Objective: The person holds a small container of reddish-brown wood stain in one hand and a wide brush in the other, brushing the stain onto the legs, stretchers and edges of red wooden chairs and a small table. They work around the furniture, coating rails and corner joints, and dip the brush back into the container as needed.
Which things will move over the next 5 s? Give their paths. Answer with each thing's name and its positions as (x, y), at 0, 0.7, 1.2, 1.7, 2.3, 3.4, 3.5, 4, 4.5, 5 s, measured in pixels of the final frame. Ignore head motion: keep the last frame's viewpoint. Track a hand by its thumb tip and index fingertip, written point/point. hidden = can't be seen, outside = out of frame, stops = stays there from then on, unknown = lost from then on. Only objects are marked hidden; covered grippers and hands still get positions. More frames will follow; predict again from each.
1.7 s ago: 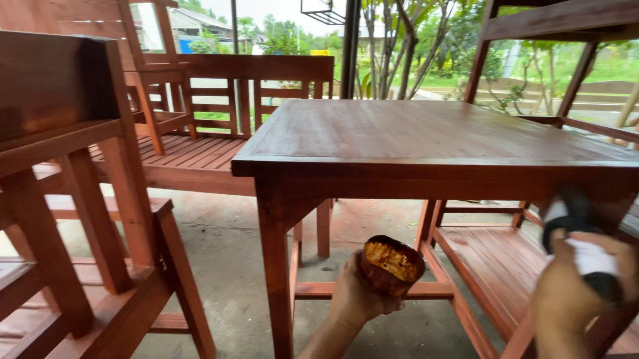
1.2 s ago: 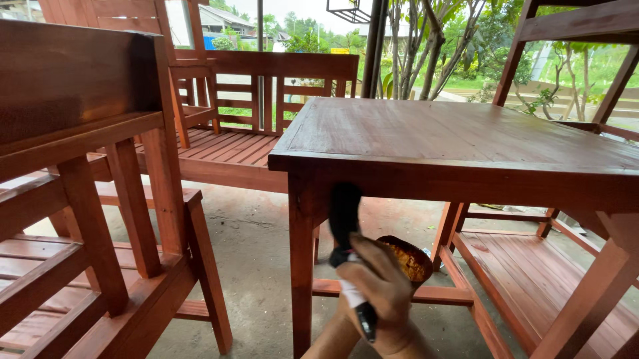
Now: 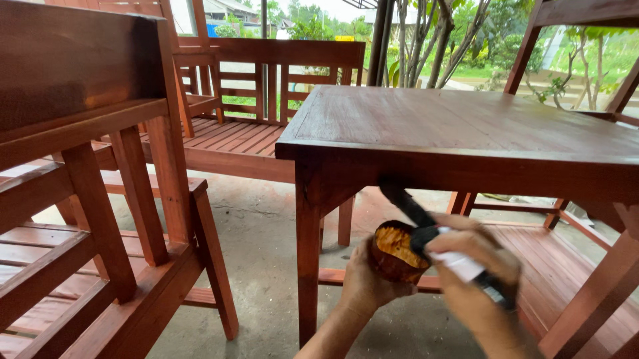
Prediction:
small brown stain container: (396, 253) (433, 263) (457, 273) (480, 269) (498, 256) (492, 259) (491, 260) (499, 264) (501, 263) (490, 271)
wide brush with black and white handle: (439, 244) (455, 283) (501, 273) (576, 274) (596, 265) (603, 272) (596, 278) (616, 273) (602, 271) (547, 342)
left hand: (420, 288)/(379, 235) (442, 312)/(416, 238) (480, 306)/(454, 252) (498, 306)/(466, 251) (505, 298)/(473, 241) (506, 298)/(474, 248) (507, 300)/(476, 250) (515, 303)/(484, 251) (517, 303)/(484, 249) (508, 310)/(469, 254)
right hand: (424, 245)/(431, 243) (456, 293)/(451, 286) (502, 281)/(499, 273) (578, 307)/(573, 298) (576, 291)/(562, 285) (588, 295)/(579, 285) (582, 304)/(569, 292) (605, 303)/(591, 283) (584, 293)/(575, 286) outside

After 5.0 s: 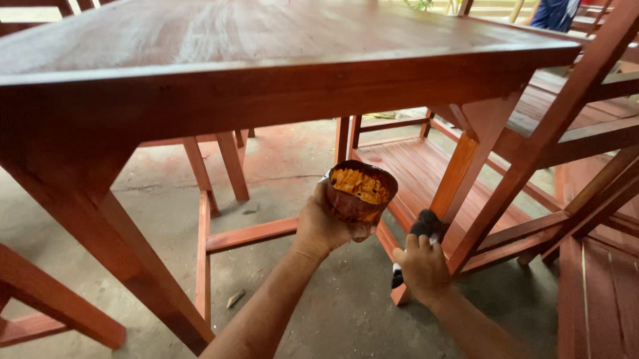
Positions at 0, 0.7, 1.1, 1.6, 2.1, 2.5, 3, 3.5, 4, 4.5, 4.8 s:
small brown stain container: (359, 193) (367, 205) (380, 202) (370, 212) (371, 220) (371, 219) (361, 249) (378, 256) (380, 250) (358, 223) (356, 226)
wide brush with black and white handle: (416, 239) (425, 225) (444, 201) (403, 264) (391, 296) (390, 299) (417, 260) (398, 266) (408, 256) (456, 224) (418, 265)
left hand: (376, 228)/(341, 181) (379, 241)/(344, 192) (390, 239)/(355, 187) (382, 248)/(348, 201) (382, 255)/(347, 206) (382, 252)/(349, 208) (366, 279)/(339, 231) (381, 289)/(367, 233) (389, 279)/(373, 242) (368, 253)/(344, 212) (363, 258)/(340, 215)
right hand: (407, 257)/(410, 263) (423, 235)/(422, 223) (443, 212)/(441, 201) (399, 273)/(398, 266) (390, 307)/(386, 301) (389, 302)/(386, 296) (410, 264)/(412, 255) (395, 270)/(393, 264) (405, 262)/(402, 259) (447, 225)/(455, 222) (419, 266)/(418, 263)

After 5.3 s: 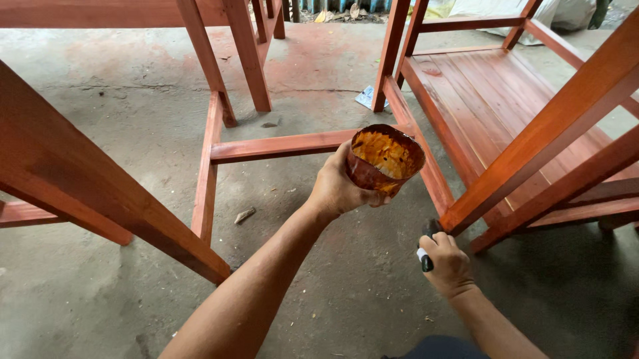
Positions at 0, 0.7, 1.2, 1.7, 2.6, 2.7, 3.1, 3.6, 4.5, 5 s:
small brown stain container: (384, 160) (387, 170) (374, 171) (399, 152) (412, 122) (417, 121) (422, 107) (420, 107) (425, 104) (444, 138)
wide brush with black and white handle: (426, 247) (445, 245) (414, 261) (450, 227) (607, 31) (599, 50) outside outside outside (629, 157)
left hand: (388, 200)/(368, 143) (390, 207)/(369, 154) (378, 209)/(357, 160) (406, 185)/(389, 133) (422, 164)/(402, 103) (425, 164)/(405, 100) (429, 154)/(412, 83) (426, 153)/(407, 86) (432, 150)/(413, 85) (439, 185)/(423, 102)
right hand: (426, 251)/(424, 246) (444, 247)/(445, 240) (413, 269)/(411, 258) (453, 229)/(450, 222) (603, 67)/(571, 46) (583, 90)/(554, 77) outside outside outside (606, 196)/(612, 174)

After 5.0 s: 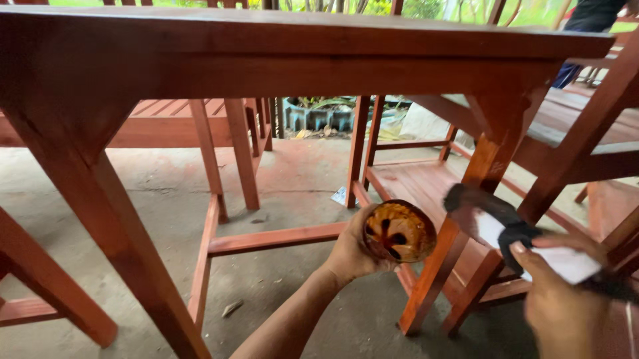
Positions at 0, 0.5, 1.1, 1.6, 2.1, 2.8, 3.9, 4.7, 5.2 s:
small brown stain container: (398, 232) (399, 246) (404, 241) (401, 233) (394, 223) (398, 224) (403, 256) (410, 249) (390, 260)
wide brush with black and white handle: (521, 242) (420, 256) (445, 243) (575, 194) (603, 149) (570, 196) (466, 353) (520, 285) outside
left hand: (400, 270)/(380, 206) (395, 284)/(389, 213) (411, 272)/(405, 222) (402, 266)/(394, 211) (396, 254)/(384, 203) (402, 257)/(388, 206) (408, 292)/(391, 235) (416, 288)/(395, 231) (395, 295)/(373, 245)
right hand: (518, 271)/(514, 255) (411, 261)/(408, 254) (446, 251)/(446, 242) (584, 201)/(588, 186) (614, 158)/(611, 143) (579, 203)/(578, 193) (470, 350)/(482, 355) (533, 296)/(535, 286) outside

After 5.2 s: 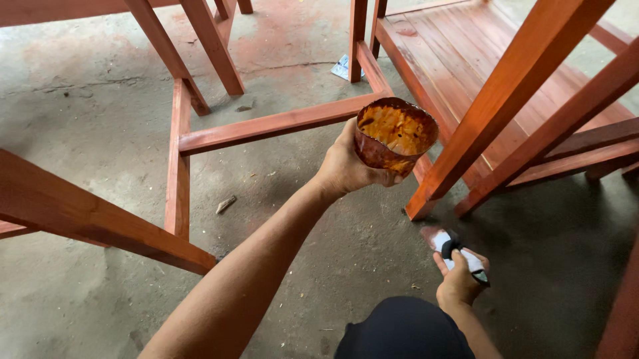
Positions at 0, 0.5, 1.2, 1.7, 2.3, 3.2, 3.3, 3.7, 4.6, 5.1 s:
small brown stain container: (394, 137) (396, 148) (399, 144) (411, 137) (417, 127) (404, 144) (403, 143) (398, 144) (406, 137) (427, 105)
wide brush with black and white handle: (454, 253) (441, 246) (442, 242) (476, 203) (539, 168) (469, 221) (477, 232) (483, 229) (460, 219) (528, 167)
left hand: (398, 178)/(374, 119) (396, 188)/(376, 133) (398, 186)/(376, 127) (411, 182)/(391, 119) (420, 176)/(396, 106) (407, 188)/(384, 132) (407, 187)/(384, 130) (398, 187)/(376, 128) (410, 179)/(389, 119) (431, 152)/(409, 79)
right hand: (456, 250)/(467, 250) (442, 243)/(453, 244) (446, 234)/(456, 232) (484, 197)/(485, 199) (549, 180)/(553, 169) (484, 223)/(469, 218) (487, 234)/(474, 227) (492, 231)/(491, 232) (466, 214)/(472, 210) (539, 164)/(543, 154)

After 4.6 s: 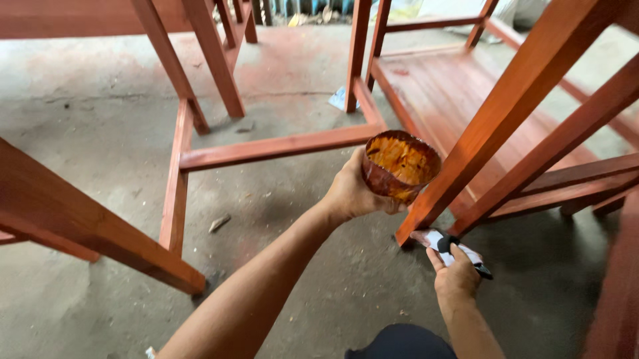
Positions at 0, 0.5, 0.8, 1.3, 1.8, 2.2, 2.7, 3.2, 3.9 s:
small brown stain container: (399, 168) (419, 140) (412, 125) (406, 115) (406, 122) (413, 125) (394, 143) (372, 156) (382, 159)
wide brush with black and white handle: (448, 248) (510, 201) (546, 163) outside (623, 144) (602, 153) (451, 213) (392, 245) (397, 266)
left hand: (402, 208)/(384, 150) (423, 183)/(404, 116) (416, 166)/(397, 102) (410, 162)/(389, 96) (411, 166)/(390, 101) (396, 129)/(404, 103) (398, 185)/(375, 126) (376, 197)/(353, 144) (386, 198)/(363, 148)
right hand: (454, 244)/(459, 241) (521, 199)/(523, 190) (557, 161)/(562, 154) outside outside (612, 155)/outside (450, 215)/(450, 210) (391, 248)/(390, 244) (401, 277)/(396, 274)

